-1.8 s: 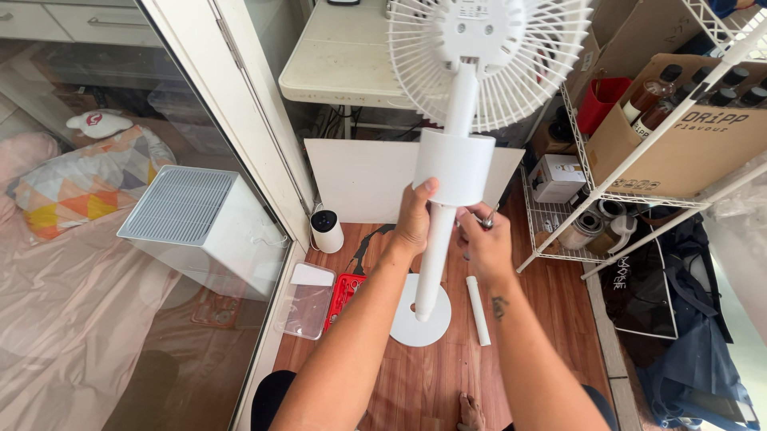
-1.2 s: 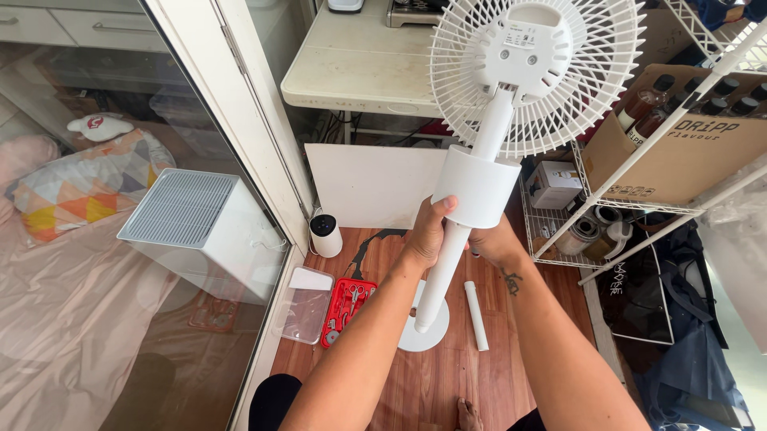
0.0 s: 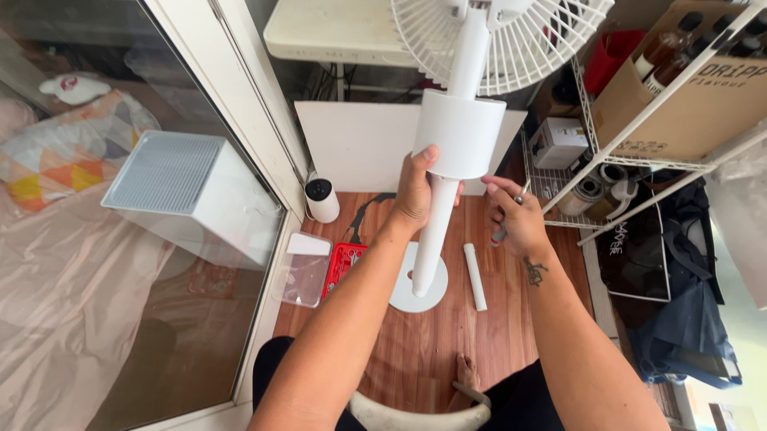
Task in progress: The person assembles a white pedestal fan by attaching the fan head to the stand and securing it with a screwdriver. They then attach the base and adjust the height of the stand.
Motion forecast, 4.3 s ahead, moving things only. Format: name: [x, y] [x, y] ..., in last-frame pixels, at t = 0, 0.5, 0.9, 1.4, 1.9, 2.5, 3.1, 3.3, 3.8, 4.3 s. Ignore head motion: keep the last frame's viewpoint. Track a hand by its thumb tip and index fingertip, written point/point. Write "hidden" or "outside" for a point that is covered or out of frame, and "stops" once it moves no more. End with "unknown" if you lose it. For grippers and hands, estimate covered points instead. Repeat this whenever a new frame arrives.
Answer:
white fan head with upper pole: [464, 93] [471, 112] [450, 166] [447, 208] [456, 204] [443, 185] [440, 115] [445, 116] [457, 109] [462, 107]
red and gray screwdriver: [509, 215] [512, 217] [483, 257] [473, 322] [459, 366] [460, 337] [489, 208] [482, 229] stops
small metal screw: hidden hidden hidden hidden hidden hidden [455, 195] [447, 209] stops
left hand: [432, 146]/[460, 162] [448, 169]/[459, 172] [433, 220]/[441, 218] [430, 241]/[439, 239] [431, 231]/[438, 229] [424, 214]/[429, 210] [415, 173]/[424, 163] [419, 175]/[429, 169] [424, 179]/[433, 169] [432, 178]/[434, 165]
right hand: [491, 189]/[485, 184] [484, 208]/[478, 208] [464, 245]/[461, 246] [458, 321]/[457, 321] [453, 363]/[455, 368] [452, 338]/[452, 341] [457, 201]/[461, 199] [451, 214]/[452, 211] stops

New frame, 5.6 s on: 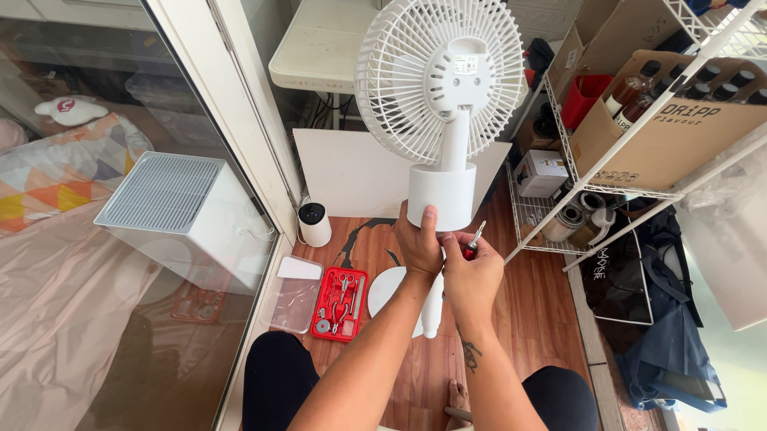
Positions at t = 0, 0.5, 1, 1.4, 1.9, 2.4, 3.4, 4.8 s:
white fan head with upper pole: [453, 146] [451, 146] [444, 140] [448, 141] [451, 141] [440, 134] [444, 135] [455, 135]
red and gray screwdriver: [470, 250] [483, 256] [479, 240] [472, 242] [470, 240] [469, 238] [461, 228] [466, 228]
left hand: [430, 207]/[431, 202] [429, 200]/[433, 203] [426, 197]/[429, 201] [426, 197]/[429, 201] [427, 196]/[430, 201] [420, 191]/[429, 197] [425, 191]/[429, 199] [439, 189]/[427, 191]
right hand: [447, 233]/[445, 239] [472, 262]/[475, 236] [479, 249]/[486, 240] [470, 250]/[479, 238] [469, 249]/[479, 241] [471, 249]/[478, 237] [474, 241]/[477, 229] [487, 246]/[493, 232]

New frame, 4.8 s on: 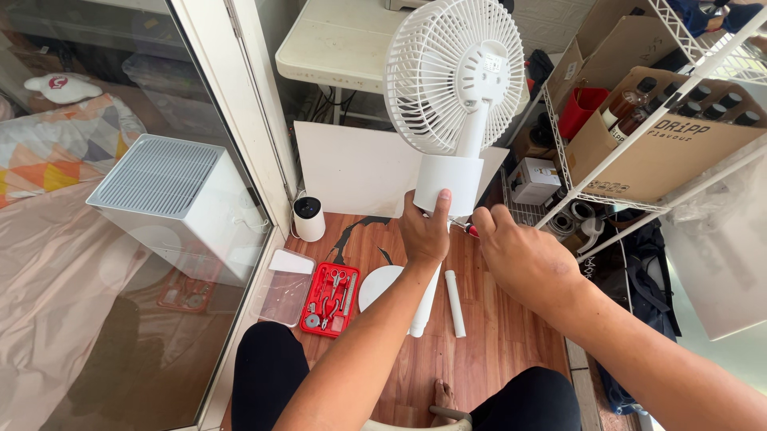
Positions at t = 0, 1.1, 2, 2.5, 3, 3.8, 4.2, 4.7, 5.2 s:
white fan head with upper pole: [465, 138] [464, 135] [466, 136] [465, 136] [470, 137] [480, 138] stops
left hand: [446, 191]/[433, 192] [447, 190]/[434, 193] [448, 192]/[434, 194] [447, 194]/[434, 196] [451, 192]/[436, 194] [459, 195]/[440, 193] stops
right hand: [491, 248]/[498, 236] [490, 246]/[491, 237] [495, 246]/[495, 238] [492, 245]/[492, 236] [494, 249]/[495, 241] [485, 245]/[498, 246] [484, 241]/[494, 249] [485, 250]/[492, 245] [494, 266]/[479, 226]

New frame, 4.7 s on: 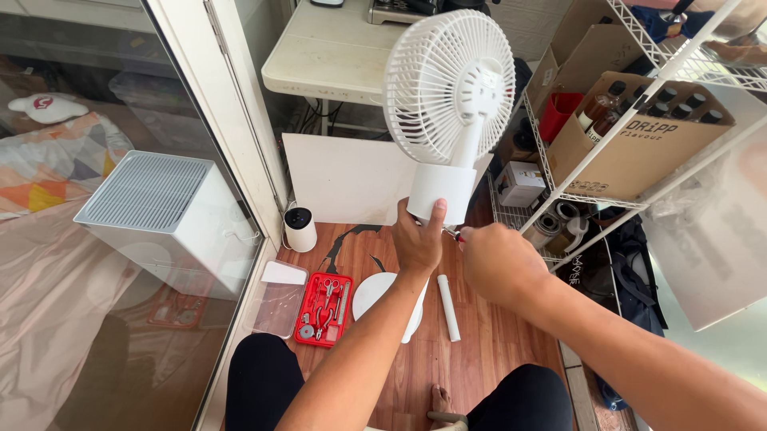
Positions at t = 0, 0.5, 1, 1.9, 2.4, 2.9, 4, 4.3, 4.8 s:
white fan head with upper pole: [459, 146] [458, 146] [452, 151] [448, 154] [447, 150] [465, 138] [491, 137] [461, 124] [417, 182]
red and gray screwdriver: [459, 237] [459, 237] [455, 241] [453, 242] [478, 230] [490, 184] [493, 224] [475, 220] hidden
left hand: [441, 200]/[424, 200] [441, 200]/[424, 199] [438, 206]/[419, 203] [435, 209]/[415, 203] [437, 208]/[413, 201] [462, 212]/[418, 191] [463, 283]/[452, 291] [449, 247]/[438, 265] [417, 247]/[412, 248]
right hand: [467, 251]/[474, 245] [476, 265]/[460, 228] [461, 249]/[454, 238] [457, 246]/[450, 241] [480, 231]/[485, 226] [440, 184]/[481, 162] [513, 172]/[490, 158] [474, 226]/[468, 210] [404, 258]/[402, 256]

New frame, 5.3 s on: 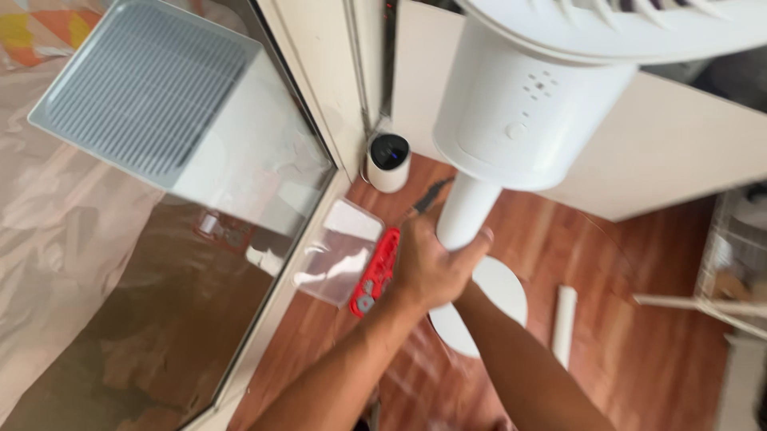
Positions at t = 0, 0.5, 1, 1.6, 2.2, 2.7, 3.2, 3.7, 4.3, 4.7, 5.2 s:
white fan head with upper pole: [533, 96] [498, 119] [505, 134] [604, 162] outside hidden hidden hidden hidden hidden hidden
white extension pole tube: [563, 329] [563, 329] [563, 329] [551, 351] [590, 331] outside outside outside outside outside outside
left hand: [488, 229]/[477, 219] [459, 211]/[460, 205] [472, 224]/[468, 226] [532, 241]/[530, 238] [656, 243]/[626, 256] outside outside outside outside outside outside
right hand: [497, 239]/[478, 251] [463, 201]/[452, 200] [418, 270]/[422, 263] [527, 370]/[554, 365] [580, 338]/[567, 307] [587, 376]/[592, 351] [588, 382]/[624, 362] [581, 381]/[616, 360] [583, 381]/[619, 372] [609, 400]/[617, 363] [611, 392]/[610, 352]

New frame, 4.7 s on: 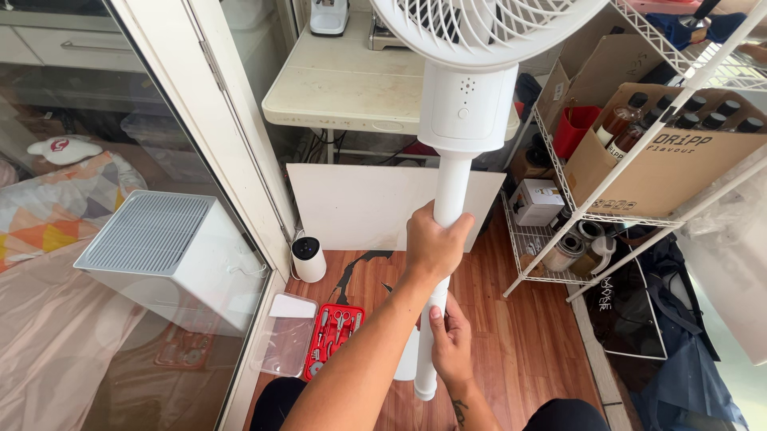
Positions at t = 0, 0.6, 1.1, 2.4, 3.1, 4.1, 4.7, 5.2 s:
white fan head with upper pole: [469, 86] [476, 92] [449, 91] [457, 86] [466, 81] [464, 90] [473, 87] [474, 89]
white extension pole tube: [430, 341] [430, 336] [439, 335] [435, 348] [434, 343] [437, 353] [442, 345] [445, 347]
right hand: [426, 309]/[426, 291] [430, 307]/[426, 290] [427, 308]/[416, 295] [410, 307]/[424, 302] [416, 305]/[413, 301] [425, 305]/[427, 289] [417, 308]/[438, 294] [421, 311]/[440, 296]

